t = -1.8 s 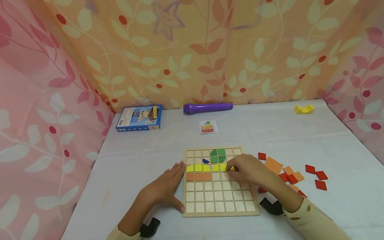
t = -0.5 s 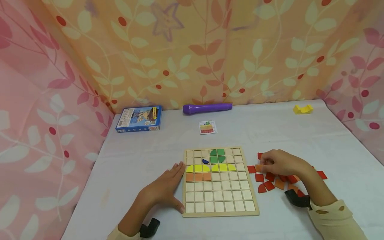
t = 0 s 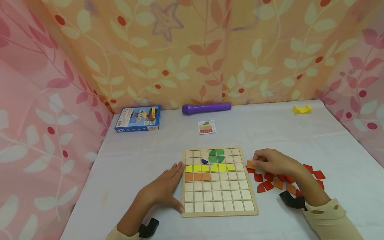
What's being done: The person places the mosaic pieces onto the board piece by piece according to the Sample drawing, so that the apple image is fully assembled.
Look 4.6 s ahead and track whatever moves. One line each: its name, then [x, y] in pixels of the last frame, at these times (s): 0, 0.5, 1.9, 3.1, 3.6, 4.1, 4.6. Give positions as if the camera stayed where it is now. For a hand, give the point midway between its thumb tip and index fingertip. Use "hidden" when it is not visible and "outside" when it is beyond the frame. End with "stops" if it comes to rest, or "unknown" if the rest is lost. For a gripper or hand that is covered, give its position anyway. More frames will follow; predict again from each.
orange square tile: [251, 164] [231, 172] [214, 176] stops
orange square tile: [266, 166] [266, 166] [266, 166] [262, 166] [258, 167] [256, 166] [241, 171]
right hand: [254, 167] [234, 173] [216, 177] [265, 168] [258, 167] [256, 167] [241, 170]

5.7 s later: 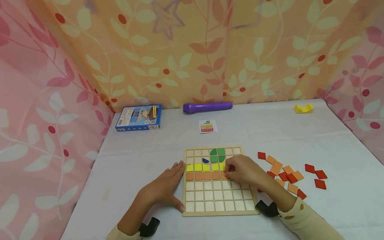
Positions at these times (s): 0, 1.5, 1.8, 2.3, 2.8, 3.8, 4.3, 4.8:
orange square tile: [271, 159] [267, 163] [262, 165] [244, 170] [234, 175] stops
orange square tile: [275, 170] [275, 170] [275, 170] [275, 170] [275, 170] [275, 170] [267, 165] [264, 167]
right hand: [227, 176] [268, 166] [263, 167] [245, 171] [233, 175] [280, 170] [267, 168] [263, 168]

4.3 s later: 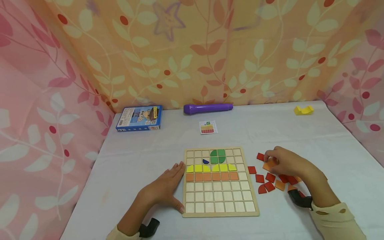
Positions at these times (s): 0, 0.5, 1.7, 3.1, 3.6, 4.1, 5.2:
orange square tile: [267, 167] [264, 168] [204, 177] [190, 187] stops
orange square tile: [272, 163] hidden [264, 161] [264, 161] [264, 161] [264, 161] [259, 167]
right hand: [267, 170] [263, 170] [202, 177] [191, 189] [243, 175] [267, 164] [260, 168]

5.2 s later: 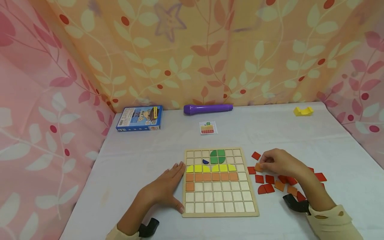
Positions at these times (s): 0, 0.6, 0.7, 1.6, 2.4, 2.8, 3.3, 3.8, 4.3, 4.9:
orange square tile: [259, 167] [230, 173] [224, 175] [198, 186] stops
orange square tile: [287, 172] [287, 172] [287, 172] [287, 172] [287, 172] [287, 172] [285, 171] [278, 166] [276, 165] [249, 169]
right hand: [259, 168] [230, 172] [224, 173] [198, 189] [263, 173] [286, 169] [288, 172] [278, 169] [276, 170] [248, 171]

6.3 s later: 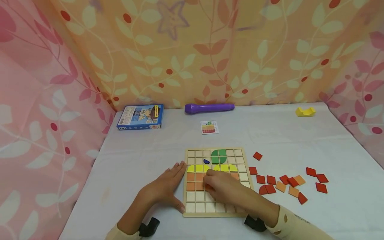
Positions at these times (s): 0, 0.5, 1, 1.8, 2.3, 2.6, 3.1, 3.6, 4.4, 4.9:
orange square tile: [299, 180] [299, 180] [299, 178] [298, 176] [296, 178] [298, 179] [280, 182] [254, 186] [220, 185] [217, 184]
right hand: [204, 191] [222, 194] [284, 183] [292, 178] [294, 180] [295, 182] [278, 186] [251, 190] [219, 188] [213, 187]

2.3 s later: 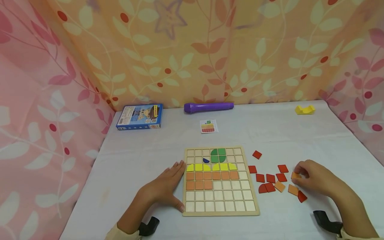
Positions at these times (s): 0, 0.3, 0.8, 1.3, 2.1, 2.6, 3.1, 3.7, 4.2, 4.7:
orange square tile: [296, 177] [297, 178] [280, 180] [253, 185] [219, 184] stops
orange square tile: [280, 187] [280, 187] [280, 187] [280, 187] [280, 187] [280, 187] [280, 187] [280, 187] [280, 187] [271, 182]
orange square tile: [293, 190] [293, 190] [293, 190] [293, 190] [293, 190] [293, 190] [293, 190] [293, 190] [292, 189] [280, 183]
right hand: [294, 179] [294, 181] [278, 185] [251, 189] [218, 187] [212, 186] [214, 188] [237, 185] [286, 189] [275, 188]

